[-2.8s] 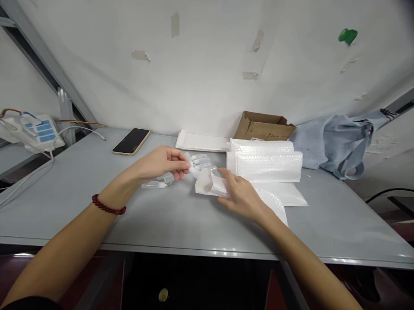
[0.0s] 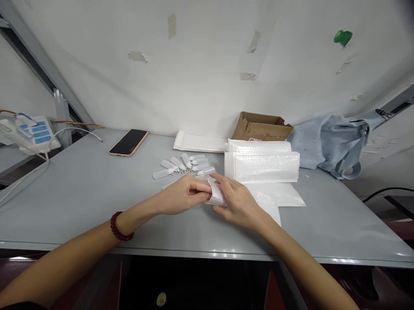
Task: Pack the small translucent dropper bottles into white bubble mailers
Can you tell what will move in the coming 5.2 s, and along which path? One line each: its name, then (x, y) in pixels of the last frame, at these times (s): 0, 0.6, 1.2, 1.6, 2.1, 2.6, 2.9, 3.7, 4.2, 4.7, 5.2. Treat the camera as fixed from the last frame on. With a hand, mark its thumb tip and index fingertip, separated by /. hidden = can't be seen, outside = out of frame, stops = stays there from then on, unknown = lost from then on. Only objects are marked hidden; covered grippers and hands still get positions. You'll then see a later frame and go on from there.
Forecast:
white bubble mailer: (239, 196) (234, 196) (246, 190) (258, 192) (289, 191) (267, 190) (267, 191) stops
white bubble mailer: (202, 142) (202, 142) (202, 142) (202, 142) (202, 142) (202, 142) (202, 142) (203, 142) (204, 142) (187, 119) (180, 121)
white bubble mailer: (266, 167) (266, 167) (266, 167) (266, 167) (266, 167) (264, 163) (263, 165) (263, 165) (263, 165) (261, 163) (265, 149)
left hand: (207, 196)/(211, 206) (205, 195)/(202, 197) (203, 180)/(205, 183) (209, 189)/(218, 185) (244, 189)/(241, 200) (234, 181)/(234, 190) (235, 185)/(233, 193) unknown
right hand: (218, 202)/(209, 176) (210, 204)/(209, 172) (218, 193)/(208, 179) (230, 190)/(227, 193) (261, 170)/(255, 168) (261, 172)/(255, 173) (254, 179)/(255, 183) (249, 175)/(248, 182) (244, 172)/(241, 167) (263, 158)/(255, 158) (248, 136)/(246, 140)

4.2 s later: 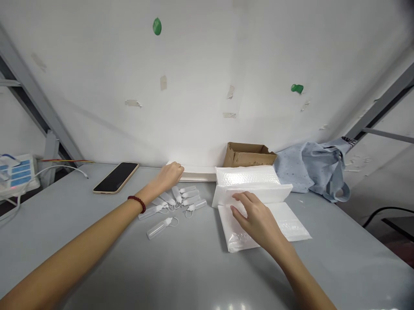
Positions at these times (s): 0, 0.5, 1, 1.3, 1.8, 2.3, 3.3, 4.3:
white bubble mailer: (262, 226) (262, 226) (262, 226) (262, 226) (255, 239) (261, 236) (262, 216) (262, 216)
white bubble mailer: (195, 172) (178, 153) (171, 155) (173, 157) (188, 168) (193, 170) (203, 188) (227, 216)
white bubble mailer: (252, 195) (253, 194) (254, 178) (253, 180) (256, 178) stops
left hand: (180, 172)/(181, 177) (155, 167)/(157, 169) (149, 171)/(152, 173) (151, 173)/(155, 175) (161, 182)/(165, 182) (164, 185)/(169, 185) (177, 210)/(190, 205) (192, 210)/(196, 202)
right hand: (236, 205)/(232, 199) (253, 188)/(246, 187) (237, 165)/(236, 169) (232, 186)/(232, 175) (236, 187)/(238, 169) (271, 259)/(237, 224) (234, 244)/(229, 227) (224, 229)/(209, 196)

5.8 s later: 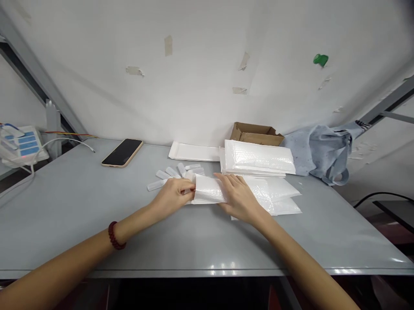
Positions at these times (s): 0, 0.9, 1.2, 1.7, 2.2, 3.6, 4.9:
small translucent dropper bottle: (156, 185) (157, 191) (158, 192) (171, 180) (189, 179) hidden hidden
small translucent dropper bottle: (163, 175) hidden hidden hidden hidden (174, 190) (189, 188)
left hand: (194, 193)/(193, 202) (170, 189)/(168, 189) (171, 185)/(175, 186) (174, 172)/(181, 166) (191, 181)/(189, 181) (178, 193)/(181, 194) (195, 194)/(199, 194)
right hand: (222, 198)/(214, 177) (221, 193)/(216, 174) (222, 194)/(217, 175) (222, 193)/(216, 175) (221, 193)/(217, 174) (225, 189)/(222, 171) (218, 199)/(211, 180)

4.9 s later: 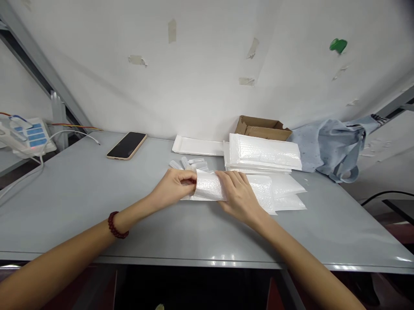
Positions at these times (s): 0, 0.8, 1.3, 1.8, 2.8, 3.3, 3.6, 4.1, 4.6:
white bubble mailer: (230, 189) (229, 192) (231, 186) (235, 189) (244, 187) (246, 185) (295, 172) (271, 187) (270, 183)
left hand: (198, 187)/(202, 188) (197, 189)/(201, 203) (200, 178)/(198, 181) (200, 178)/(191, 189) (202, 191)/(216, 182) (203, 183)/(210, 185) (240, 178)/(234, 189) (242, 184)/(236, 190) (237, 171)/(231, 189)
right hand: (221, 193)/(214, 174) (219, 198)/(212, 175) (219, 193)/(217, 165) (219, 191)/(206, 180) (225, 188)/(215, 185) (226, 188)/(220, 183) (253, 168)/(255, 164) (247, 168)/(253, 173) (248, 166)/(252, 171)

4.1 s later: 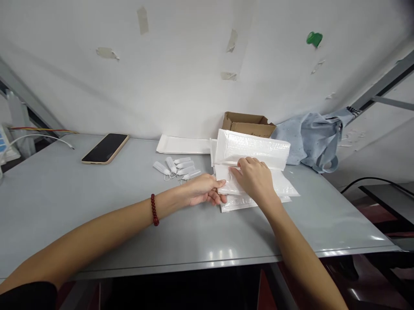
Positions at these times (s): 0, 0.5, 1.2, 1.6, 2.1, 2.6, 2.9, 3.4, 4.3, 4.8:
white bubble mailer: (185, 146) (185, 146) (188, 146) (187, 145) (174, 135) (199, 147) (216, 171) (214, 164) (225, 182) (225, 186)
left hand: (228, 182)/(222, 189) (222, 169)/(217, 188) (179, 149)/(179, 149) (175, 151)/(180, 151) (153, 134)/(161, 134) (164, 154)/(175, 148) (191, 179)/(203, 176) (172, 150)/(185, 153) (196, 196)/(200, 192) (201, 200)/(203, 194)
right hand: (233, 165)/(239, 170) (234, 163)/(238, 167) (232, 163)/(233, 171) (228, 165)/(230, 173) (229, 164)/(231, 170) (227, 175)/(233, 169) (214, 182)/(211, 162) (229, 174)/(216, 159) (208, 200)/(204, 164) (206, 205)/(198, 170)

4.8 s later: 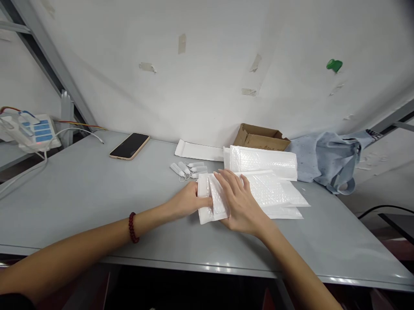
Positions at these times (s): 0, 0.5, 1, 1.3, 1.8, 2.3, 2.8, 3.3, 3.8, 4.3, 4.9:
white bubble mailer: (241, 193) (239, 195) (245, 188) (245, 188) (244, 188) (244, 188) (239, 189) (241, 189) (242, 188) (243, 191) (248, 185)
small translucent dropper bottle: (177, 170) (177, 170) (178, 171) (179, 172) (177, 180) (196, 179) hidden hidden hidden hidden hidden
small translucent dropper bottle: (184, 168) (184, 168) (184, 168) (184, 168) hidden hidden hidden (184, 172) (189, 172) (207, 188) hidden
left hand: (215, 204)/(217, 198) (213, 200)/(211, 200) (184, 169)/(182, 172) (176, 177)/(181, 176) (181, 176)/(186, 175) (207, 188)/(206, 183) (191, 167)/(198, 169) (181, 177)/(191, 174) (190, 167)/(192, 159) (207, 192)/(209, 196) (194, 173)/(201, 176)
right hand: (218, 210)/(215, 175) (220, 204)/(214, 180) (235, 193)/(229, 175) (235, 194)/(227, 175) (234, 194)/(226, 176) (228, 196)/(224, 175) (226, 198)/(222, 175) (229, 195)/(225, 174) (229, 194)/(226, 174) (228, 197)/(223, 175) (236, 190)/(234, 168)

